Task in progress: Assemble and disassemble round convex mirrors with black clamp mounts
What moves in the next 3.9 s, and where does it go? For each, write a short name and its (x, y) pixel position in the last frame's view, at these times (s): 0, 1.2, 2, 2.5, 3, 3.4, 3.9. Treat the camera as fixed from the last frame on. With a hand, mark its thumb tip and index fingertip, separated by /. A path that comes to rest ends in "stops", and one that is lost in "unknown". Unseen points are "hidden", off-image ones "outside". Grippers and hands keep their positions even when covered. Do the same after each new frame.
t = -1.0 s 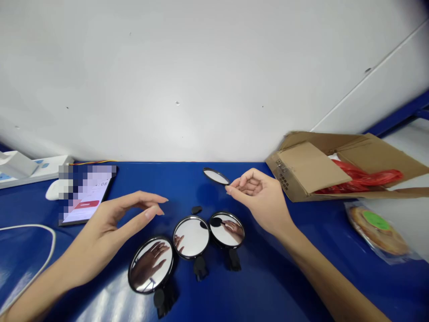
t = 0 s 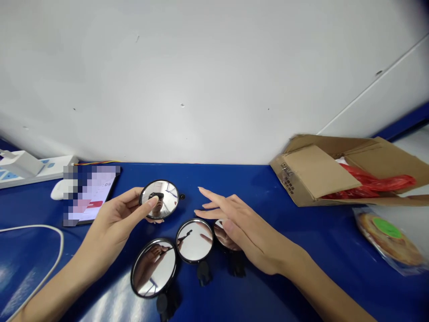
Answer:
round convex mirror: (160, 199) (161, 204) (175, 226) (178, 230) (180, 232) (174, 227) (181, 221)
black clamp mount piece: hidden (227, 191) (211, 216) (212, 223) (209, 226) (207, 229) (211, 221)
left hand: (161, 197)/(164, 197) (162, 203)/(161, 206) (175, 226)/(168, 237) (173, 233)/(179, 233) (179, 234)/(183, 231) (171, 227)/(176, 197) (182, 242)/(178, 195)
right hand: (218, 221)/(200, 190) (228, 194)/(223, 193) (207, 223)/(205, 212) (209, 230)/(206, 218) (207, 229)/(202, 220) (206, 232)/(201, 222) (212, 221)/(205, 215)

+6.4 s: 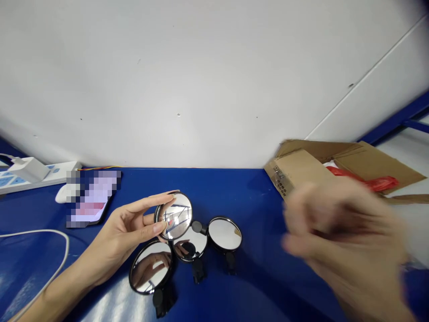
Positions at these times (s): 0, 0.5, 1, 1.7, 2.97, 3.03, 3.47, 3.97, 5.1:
round convex mirror: (174, 215) (178, 220) (192, 230) (224, 228) stops
black clamp mount piece: (198, 227) (204, 232) (224, 238) (237, 252) hidden hidden hidden hidden hidden
left hand: (168, 222)/(172, 196) (175, 226)/(178, 206) (179, 237)/(184, 206) (170, 216)/(174, 209) (173, 222)/(178, 219) (174, 223)/(179, 219) (184, 294)/(190, 220) outside/(176, 218) (133, 289)/(173, 229)
right hand: (253, 232)/(269, 222) (208, 241)/(213, 221) (223, 234)/(222, 234) (233, 238)/(236, 257) (233, 233)/(234, 252) (234, 232)/(233, 251) (231, 242)/(219, 226) (231, 251)/(217, 234) (230, 232)/(219, 230)

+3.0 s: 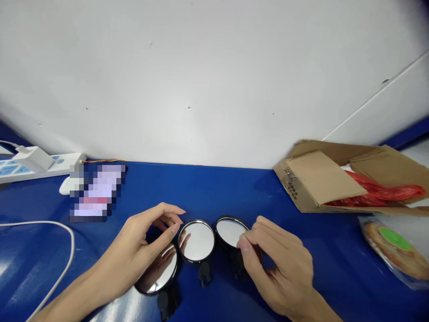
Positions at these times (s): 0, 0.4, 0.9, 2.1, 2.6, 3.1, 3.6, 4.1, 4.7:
round convex mirror: (157, 267) (157, 267) (157, 267) (154, 263) (161, 235) (163, 223) (154, 243) (155, 246) (154, 218)
black clamp mount piece: (163, 302) (163, 302) (163, 302) (158, 304) (176, 258) (190, 233) (201, 237) (215, 242) hidden
left hand: (180, 223)/(184, 218) (189, 298)/(197, 220) outside/(181, 217) (135, 288)/(179, 228) (158, 259)/(172, 194) (178, 234)/(179, 190) (177, 244)/(177, 218) (170, 263)/(183, 246) (167, 223)/(172, 199)
right hand: (245, 237)/(245, 258) (241, 247)/(229, 229) (242, 257)/(227, 239) (241, 236)/(230, 234) (240, 238)/(229, 233) (180, 231)/(192, 232) (168, 255)/(188, 256) (201, 258)/(201, 263) (208, 204)/(206, 206)

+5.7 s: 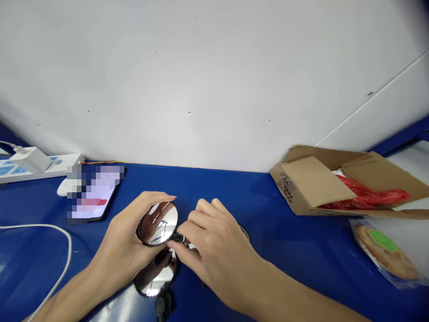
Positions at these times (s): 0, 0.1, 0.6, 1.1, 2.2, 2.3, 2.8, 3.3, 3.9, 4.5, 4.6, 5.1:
round convex mirror: (158, 224) (161, 217) (180, 189) stops
round convex mirror: (156, 272) (156, 272) (156, 272) (156, 272) (156, 272) (156, 272) (155, 268) (166, 256) (182, 237) (181, 239) (182, 239) (178, 255)
black clamp mount piece: (160, 307) (160, 307) (160, 307) (160, 307) hidden hidden (159, 308) (178, 288) (203, 263) (205, 269) (205, 271) (207, 278)
left hand: (168, 226)/(172, 202) (168, 223)/(171, 195) (166, 221)/(177, 198) (170, 222)/(179, 199) (171, 293)/(183, 228) (174, 285)/(184, 228) (131, 296)/(175, 226) unknown
right hand: (169, 238)/(188, 247) (174, 226)/(191, 237) (180, 203)/(193, 209) (192, 197)/(196, 201) (235, 200)/(227, 207) (235, 201)/(226, 207) (235, 202)/(227, 208) (234, 208)/(227, 213) (199, 254)/(202, 250) (204, 255)/(197, 250) (205, 256)/(197, 252) (214, 268)/(205, 267)

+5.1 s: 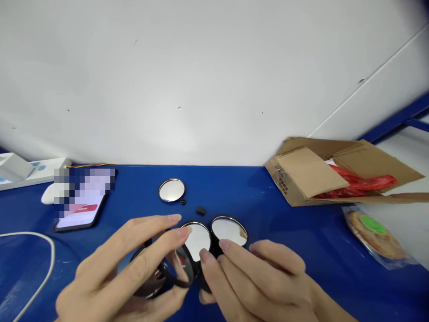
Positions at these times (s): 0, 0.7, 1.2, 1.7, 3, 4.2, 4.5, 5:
round convex mirror: (171, 259) (142, 207) (149, 208) (151, 210) (154, 212) (180, 176) (199, 175) (197, 179)
black clamp mount piece: (204, 279) (248, 181) (208, 198) (208, 201) (204, 209) stops
left hand: (171, 258)/(184, 230) (161, 210)/(154, 181) (166, 211)/(160, 182) (168, 215)/(160, 186) (170, 219)/(164, 194) (163, 212)/(142, 172) (159, 206)/(143, 176) (160, 209)/(157, 195)
right hand: (210, 269)/(201, 267) (248, 179)/(241, 172) (206, 201)/(206, 201) (206, 199)/(206, 203) (202, 201)/(201, 207) (198, 189)/(195, 191) (208, 183)/(207, 189) (198, 193)/(204, 199)

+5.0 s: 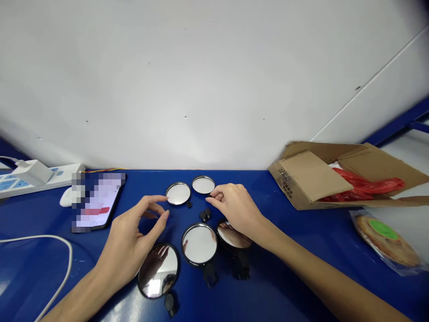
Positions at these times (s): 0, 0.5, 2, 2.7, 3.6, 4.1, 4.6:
round convex mirror: (159, 270) (159, 270) (154, 279) (176, 228) (178, 267) (166, 242) (162, 218)
black clamp mount piece: (170, 303) (170, 303) (171, 310) (203, 233) (223, 222) (233, 216) (226, 210)
left hand: (170, 213)/(166, 199) (172, 214)/(167, 207) (126, 310)/(170, 250) (197, 247)/(178, 205) (200, 285)/(189, 269) (186, 254)/(175, 241) (178, 211)/(172, 211)
right hand: (204, 197)/(210, 203) (207, 200)/(210, 205) (221, 199)/(208, 197) (209, 241)/(204, 231) (215, 263)/(209, 281) (226, 219)/(218, 215) (222, 204)/(222, 208)

